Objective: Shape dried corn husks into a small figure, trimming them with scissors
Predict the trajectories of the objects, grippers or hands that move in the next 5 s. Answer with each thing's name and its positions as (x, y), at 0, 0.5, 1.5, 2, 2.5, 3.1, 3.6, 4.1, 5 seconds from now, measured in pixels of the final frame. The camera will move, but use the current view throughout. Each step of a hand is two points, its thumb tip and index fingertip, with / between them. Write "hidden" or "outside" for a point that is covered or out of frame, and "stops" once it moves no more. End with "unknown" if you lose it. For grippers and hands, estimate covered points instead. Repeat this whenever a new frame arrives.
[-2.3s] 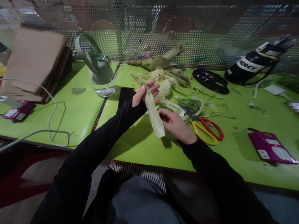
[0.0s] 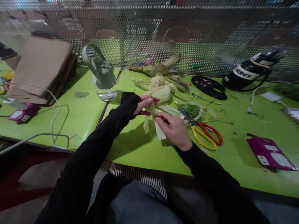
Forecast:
bunch of pale corn husk strips: (153, 117) (154, 121) (152, 130) (156, 128) (157, 124) (157, 118) (160, 116) (160, 115) (154, 117)
left hand: (155, 97)/(159, 101) (154, 101)/(160, 102) (168, 107)/(164, 111) (165, 109)/(166, 105) unknown
right hand: (155, 118)/(154, 120) (153, 121)/(159, 124) (151, 117)/(151, 113) (161, 112)/(165, 113) (133, 143)/(134, 146) (156, 110)/(159, 114) (157, 114)/(162, 114) (161, 113)/(162, 114) (155, 113)/(157, 115)

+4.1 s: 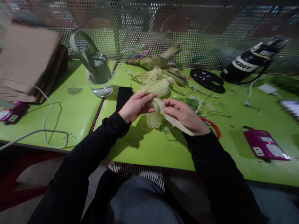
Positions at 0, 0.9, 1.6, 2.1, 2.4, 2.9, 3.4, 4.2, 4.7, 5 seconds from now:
bunch of pale corn husk strips: (158, 111) (152, 113) (156, 112) (156, 113) (154, 114) (155, 114) (156, 112) (152, 113) (153, 112) (160, 106)
left hand: (153, 95)/(156, 95) (155, 99)/(159, 96) (155, 98)/(156, 97) (150, 99)/(154, 99) (150, 97)/(153, 99) (153, 97)/(154, 100) (152, 99)/(153, 99) (151, 99)/(153, 100) (151, 101)/(154, 99) (152, 103)/(158, 101)
right hand: (160, 108)/(161, 109) (154, 108)/(156, 111) (154, 109)/(153, 101) (155, 107)/(156, 102) (154, 108)/(155, 104) (154, 107)/(155, 103) (154, 107)/(156, 103) (155, 107)/(155, 104) (148, 115)/(144, 114) (158, 103)/(159, 104)

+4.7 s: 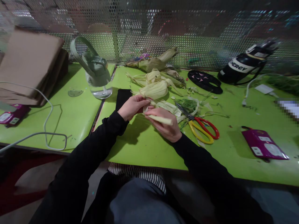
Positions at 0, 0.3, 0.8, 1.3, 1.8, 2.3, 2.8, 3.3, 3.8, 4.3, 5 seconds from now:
bunch of pale corn husk strips: (152, 113) (159, 107) (158, 108) (158, 107) (158, 107) (158, 110) (152, 108) (149, 110) (153, 110) stops
right hand: (146, 116)/(142, 115) (156, 104)/(157, 105) (152, 108)/(153, 104) (154, 107)/(156, 103) (155, 106)/(156, 106) (152, 111)/(150, 105) (152, 108)/(155, 111) (151, 107)/(155, 109) (161, 100)/(164, 102) (153, 108)/(154, 106) (152, 108)/(152, 112)

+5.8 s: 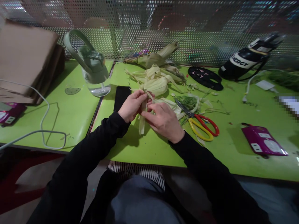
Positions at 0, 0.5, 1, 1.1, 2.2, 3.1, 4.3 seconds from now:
bunch of pale corn husk strips: (145, 108) (158, 103) (155, 98) (154, 99) (155, 101) (158, 98) (162, 100)
left hand: (148, 94)/(150, 94) (155, 101)/(160, 96) (151, 98)/(154, 94) (151, 98)/(153, 94) (153, 99)/(154, 93) (156, 101)/(155, 96) (152, 107)/(172, 91)
right hand: (147, 115)/(140, 113) (158, 101)/(157, 101) (151, 106)/(154, 105) (153, 106)/(154, 106) (154, 109)/(152, 106) (159, 103)/(161, 103) (162, 99)/(155, 107)

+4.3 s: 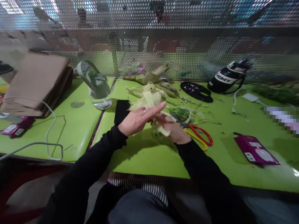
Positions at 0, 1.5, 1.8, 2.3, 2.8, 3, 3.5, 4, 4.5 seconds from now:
bunch of pale corn husk strips: (155, 112) (162, 113) (159, 111) (160, 115) (161, 114) (158, 118) (158, 115) (155, 114) (154, 113)
left hand: (147, 118)/(163, 105) (148, 113)/(151, 116) (146, 108)/(152, 113) (139, 99)/(151, 118) (159, 120)/(154, 124) (156, 126)/(151, 127) (154, 117)/(153, 117) (152, 114)/(154, 114) (152, 114)/(154, 112)
right hand: (155, 112)/(150, 119) (158, 115)/(156, 113) (159, 110)/(154, 110) (159, 115)/(156, 114) (157, 113)/(158, 114) (157, 117)/(159, 117) (153, 112)/(156, 114) (154, 111)/(156, 112) (171, 102)/(183, 91)

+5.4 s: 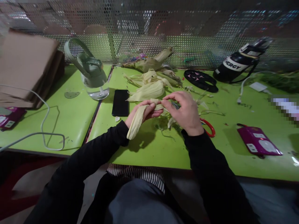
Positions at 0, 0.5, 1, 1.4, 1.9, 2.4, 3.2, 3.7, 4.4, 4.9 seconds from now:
bunch of pale corn husk strips: (149, 107) (151, 107) (151, 112) (153, 117) (152, 104) (156, 105) (164, 103) (159, 98) (162, 101) (151, 102)
left hand: (156, 103)/(159, 103) (156, 105)/(159, 102) (154, 104)/(158, 102) (154, 107)/(156, 104) (147, 97)/(152, 94) (152, 101)/(155, 98) (162, 109)/(158, 109) (156, 102)/(151, 103) (157, 104)/(154, 104) (154, 112)/(153, 111)
right hand: (163, 100)/(163, 101) (161, 97)/(166, 94) (192, 113)/(164, 122) (147, 117)/(144, 117) (158, 101)/(158, 103) (158, 107)/(155, 104) (164, 100)/(164, 101) (160, 99)/(156, 98) (162, 99)/(161, 102) (155, 107)/(152, 107)

